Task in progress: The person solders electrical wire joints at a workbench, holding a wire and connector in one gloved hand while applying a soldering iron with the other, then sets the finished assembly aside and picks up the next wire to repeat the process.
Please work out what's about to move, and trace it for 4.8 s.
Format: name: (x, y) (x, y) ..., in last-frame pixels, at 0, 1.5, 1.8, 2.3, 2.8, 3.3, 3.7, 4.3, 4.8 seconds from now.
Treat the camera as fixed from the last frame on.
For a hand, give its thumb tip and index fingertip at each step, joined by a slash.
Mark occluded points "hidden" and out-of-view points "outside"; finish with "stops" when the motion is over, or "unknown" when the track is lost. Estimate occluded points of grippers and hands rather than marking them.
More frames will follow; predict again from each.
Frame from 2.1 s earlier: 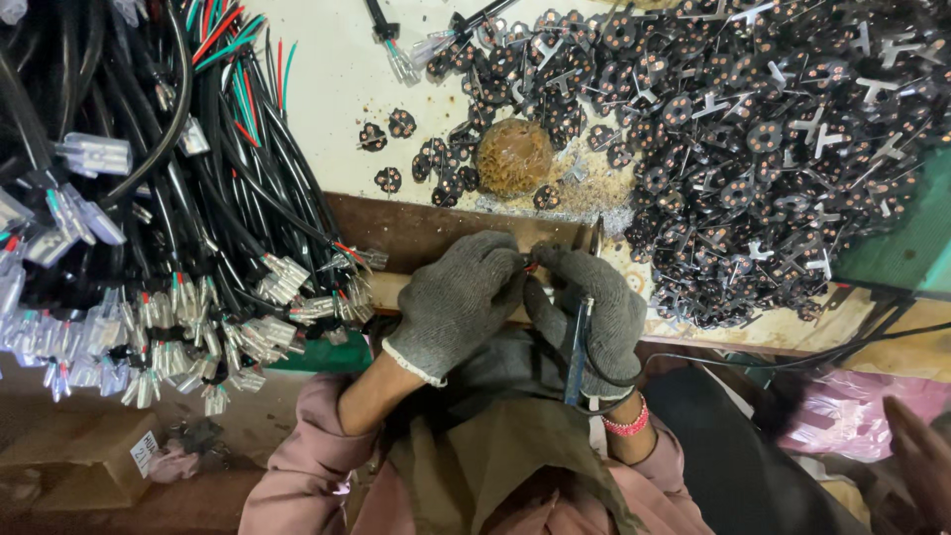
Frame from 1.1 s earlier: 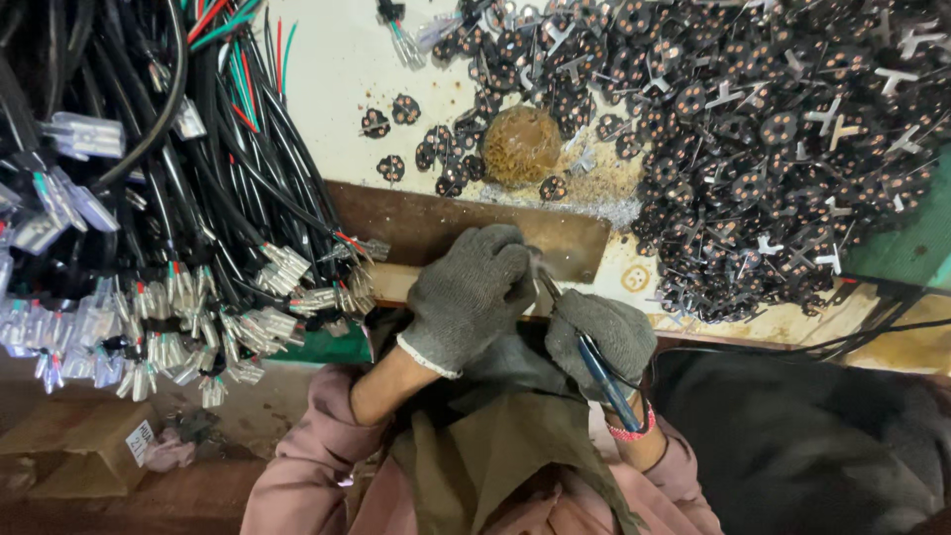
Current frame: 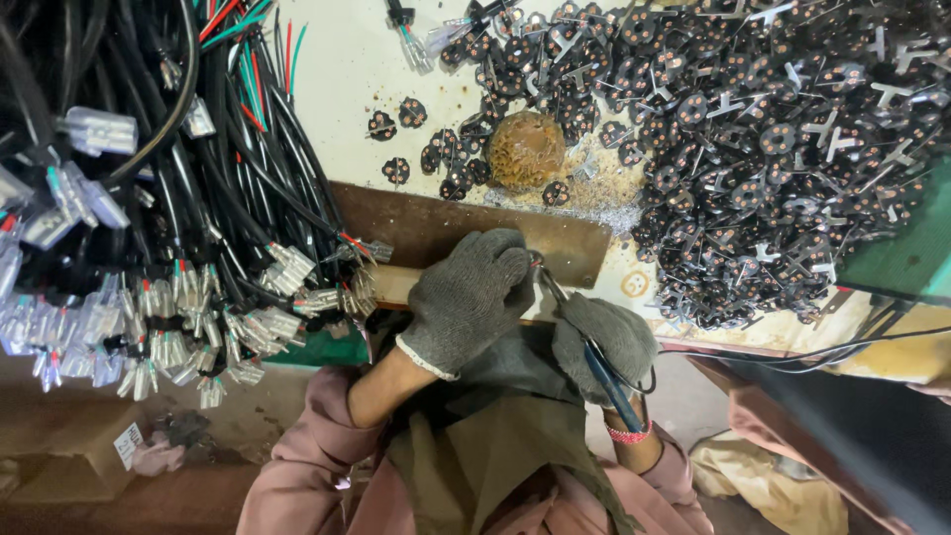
blue-handled soldering iron: (591, 354) (697, 357) (634, 287) (616, 300) (636, 373) (606, 316) (606, 331) (610, 313) (610, 336)
black cable with round contact disc: (535, 260) (505, 260) (506, 253) (506, 253) (503, 255) (517, 259) (518, 257) (518, 252) (530, 244)
black contact disc with metal tab: hidden hidden hidden hidden (584, 305) (585, 254) (583, 254) (563, 250) (551, 259)
left hand: (530, 273)/(520, 266) (500, 282)/(504, 262) (497, 263)/(494, 260) (496, 260)/(490, 261) (494, 261)/(493, 258) (508, 268)/(500, 266) (511, 268)/(502, 264) (510, 262)/(504, 257) (543, 260)/(520, 248)
right hand: (556, 330)/(572, 306) (627, 312)/(628, 312) (590, 236)/(596, 232) (570, 277)/(565, 256) (600, 299)/(612, 278) (561, 265)/(610, 246) (567, 268)/(599, 262) (549, 262)/(586, 248) (553, 298)/(595, 271)

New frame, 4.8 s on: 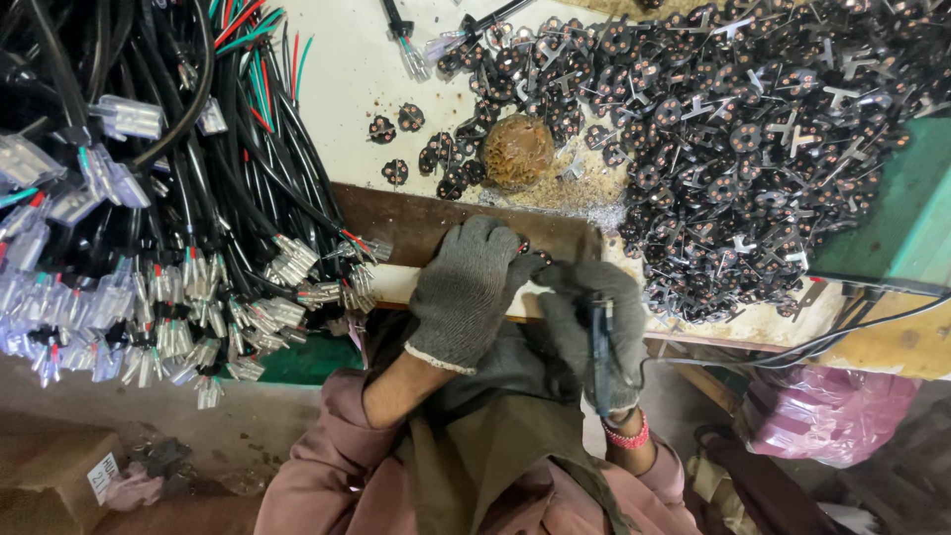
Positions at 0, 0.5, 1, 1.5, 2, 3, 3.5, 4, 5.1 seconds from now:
blue-handled soldering iron: (600, 334) (583, 318) (565, 326) (626, 313) (610, 317) (605, 335) (603, 349) (601, 336) (606, 325)
black cable with round contact disc: (522, 247) (497, 250) (572, 197) (756, 67) hidden hidden hidden hidden hidden
black contact disc with metal tab: (542, 259) (549, 244) (551, 240) (553, 235) stops
left hand: (534, 261)/(512, 251) (496, 259)/(487, 256) (508, 301)/(509, 274) (634, 195)/(657, 151) (243, 146)/(238, 130) (496, 296)/(494, 285) (502, 314)/(509, 285) (500, 309)/(495, 301) (202, 169)/(192, 154)
right hand: (544, 300)/(584, 272) (543, 271)/(582, 251) (536, 285)/(565, 269) (576, 282)/(601, 262) (585, 260)/(603, 251) (576, 301)/(581, 283) (530, 307)/(583, 288) (533, 306)/(592, 272) (570, 271)/(614, 261)

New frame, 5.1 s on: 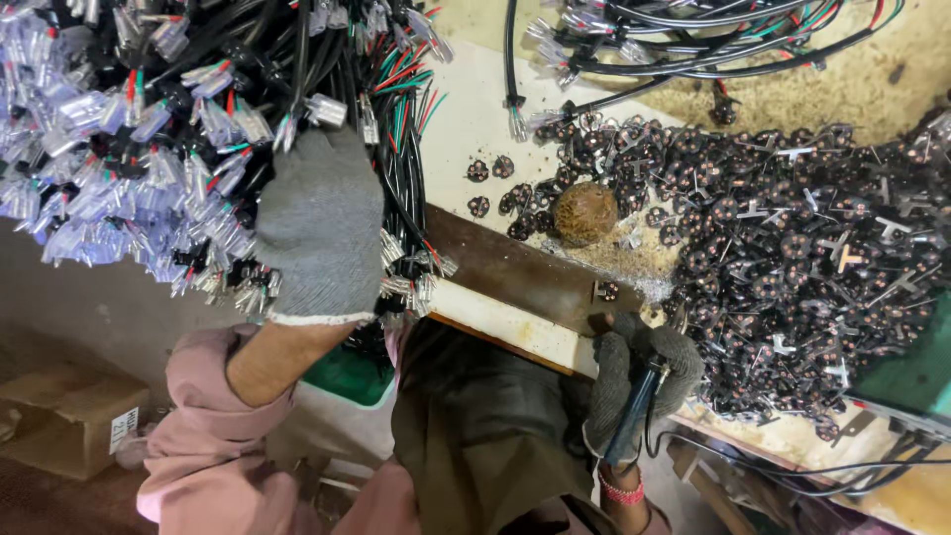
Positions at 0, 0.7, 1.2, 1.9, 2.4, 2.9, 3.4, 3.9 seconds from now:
blue-handled soldering iron: (639, 398) (661, 396) (642, 406) (595, 427) (594, 423) (666, 410) (621, 439) (567, 390)
black cable with red and green leads: hidden (636, 316) (597, 368) (564, 380) (572, 373) (598, 365) (572, 380) (546, 320)
large bundle of black cables with connectors: (223, 149) (223, 149) (223, 149) (225, 159) (281, 178) (312, 193) stops
left hand: (343, 176)/(341, 163) (510, 374)/(519, 353) (28, 141)/outside (41, 84)/(15, 59) (67, 76)/(31, 44) (155, 313)/(62, 254) (550, 405)/(563, 378) (494, 358)/(521, 332)
right hand: (613, 339)/(658, 339) (639, 356)/(645, 349) (630, 345)/(625, 341) (605, 377)/(616, 377) (602, 359)/(617, 365) (630, 353)/(654, 353) (583, 381)/(577, 365) (536, 342)/(556, 336)

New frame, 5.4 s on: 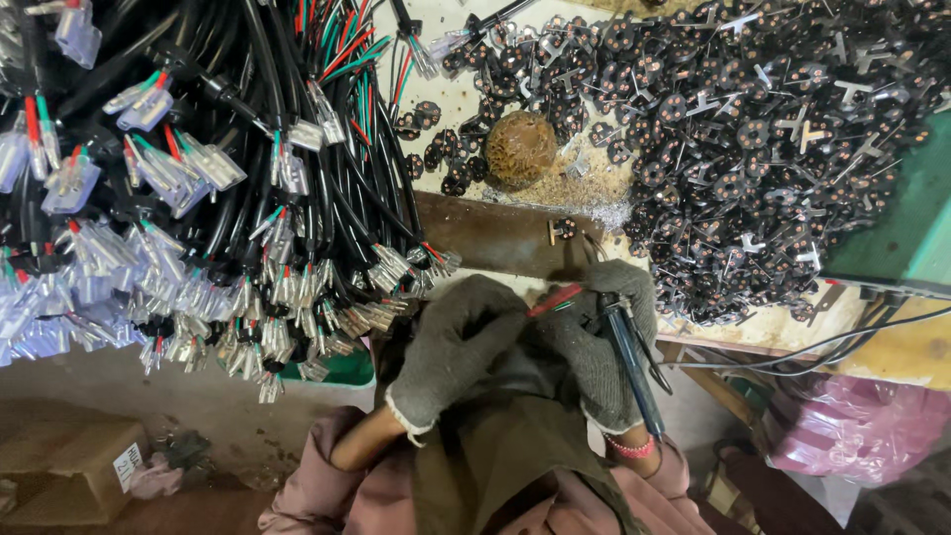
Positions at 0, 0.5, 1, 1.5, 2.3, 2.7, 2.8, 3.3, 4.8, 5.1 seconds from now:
blue-handled soldering iron: (626, 345) (592, 365) (624, 349) (588, 315) (611, 356) (594, 364) stops
black contact disc with metal tab: (563, 229) (563, 229) (563, 229) (554, 238) (538, 252) stops
black cable with red and green leads: (538, 309) (527, 301) (543, 313) (505, 196) (529, 269) hidden hidden hidden hidden hidden
left hand: (516, 325)/(516, 304) (515, 326)/(517, 298) (536, 325)/(538, 316) (522, 198)/(503, 206) (528, 275)/(527, 267) (535, 277)/(526, 273) (538, 282)/(532, 275) (536, 278)/(538, 268) (539, 295)/(530, 282) (539, 290)/(532, 281)
right hand: (545, 321)/(590, 287) (548, 313)/(570, 295) (561, 317)/(601, 298) (550, 260)/(591, 246) (566, 323)/(597, 306) (562, 327)/(583, 310) stops

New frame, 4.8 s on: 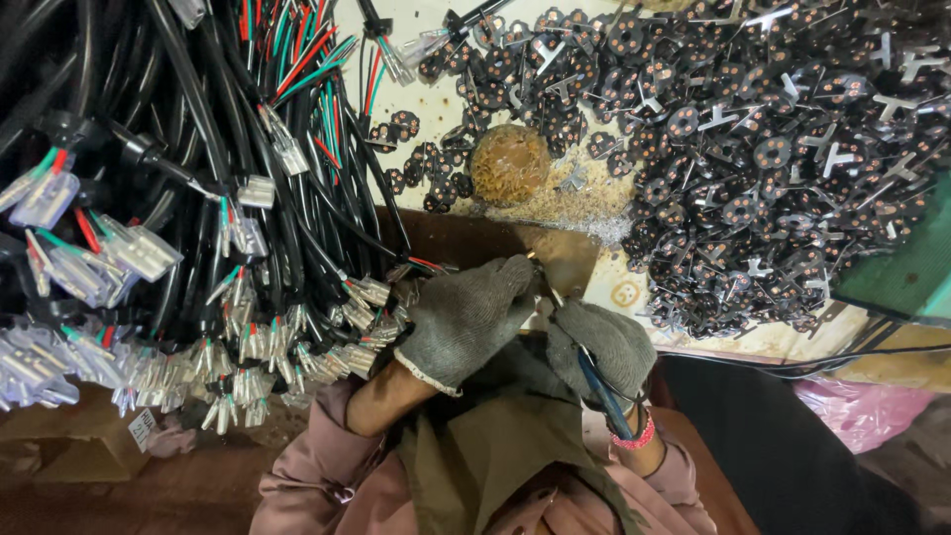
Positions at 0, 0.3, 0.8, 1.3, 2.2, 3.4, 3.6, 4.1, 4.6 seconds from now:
blue-handled soldering iron: (588, 369) (590, 371) (622, 369) (564, 328) (618, 355) (650, 369) (627, 363) (636, 347) (636, 352)
black cable with red and green leads: hidden hidden hidden hidden (535, 303) (541, 308) (544, 310) (552, 304) (564, 290)
left hand: (532, 300)/(523, 286) (532, 294)/(525, 284) (518, 287)/(512, 281) (524, 287)/(513, 278) (515, 317)/(519, 299) (526, 313)/(530, 299) (533, 322)/(535, 302) (537, 315)/(537, 303) (547, 305)/(546, 297)
right hand: (556, 333)/(569, 317) (559, 335)/(573, 317) (596, 316)/(612, 301) (549, 280)/(575, 266) (546, 310)/(602, 288) (585, 298)/(621, 300) (567, 305)/(619, 280) (571, 296)/(590, 279) (570, 300)/(643, 288)

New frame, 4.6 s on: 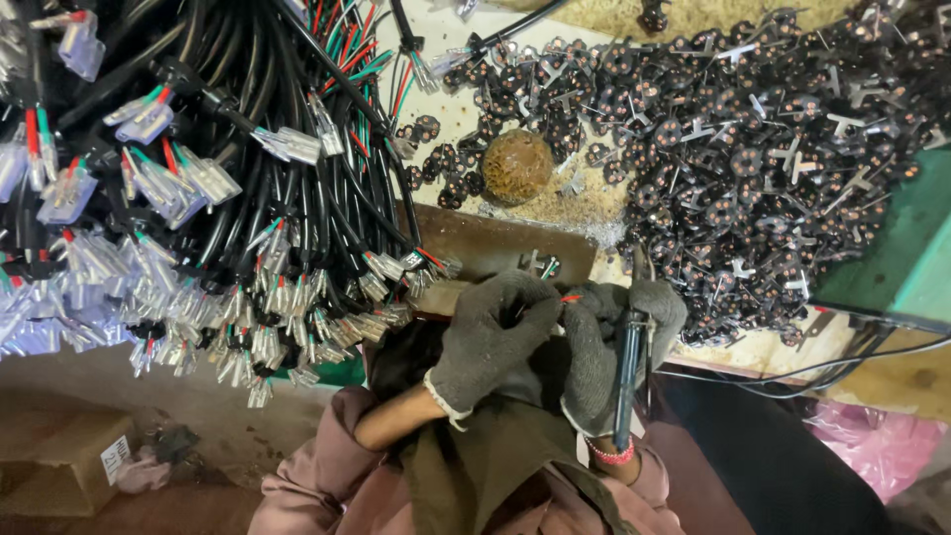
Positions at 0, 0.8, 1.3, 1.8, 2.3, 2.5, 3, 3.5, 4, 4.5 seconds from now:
blue-handled soldering iron: (632, 357) (608, 365) (576, 355) (580, 352) (581, 350) (584, 348) (597, 371) (586, 379) stops
black contact disc with metal tab: (542, 266) (459, 175) (533, 285) (540, 279) stops
black cable with red and green leads: (563, 299) (485, 206) (529, 307) (542, 299) (534, 282) (535, 281) hidden hidden hidden hidden
left hand: (547, 313)/(546, 306) (504, 228)/(498, 227) (514, 312)/(516, 298) (530, 301)/(529, 285) (524, 293)/(513, 286) (526, 287)/(513, 283) (529, 281)/(515, 283) (528, 299)/(527, 286) (529, 299)/(528, 280) (529, 300)/(524, 291)
right hand: (569, 307)/(637, 295) (570, 303)/(602, 301) (540, 301)/(564, 280) (537, 303)/(557, 273) (538, 302)/(559, 275) (538, 296)/(568, 272) (561, 343)/(571, 325) (550, 345)/(564, 327) (552, 345)/(567, 325) (556, 352)/(570, 329)

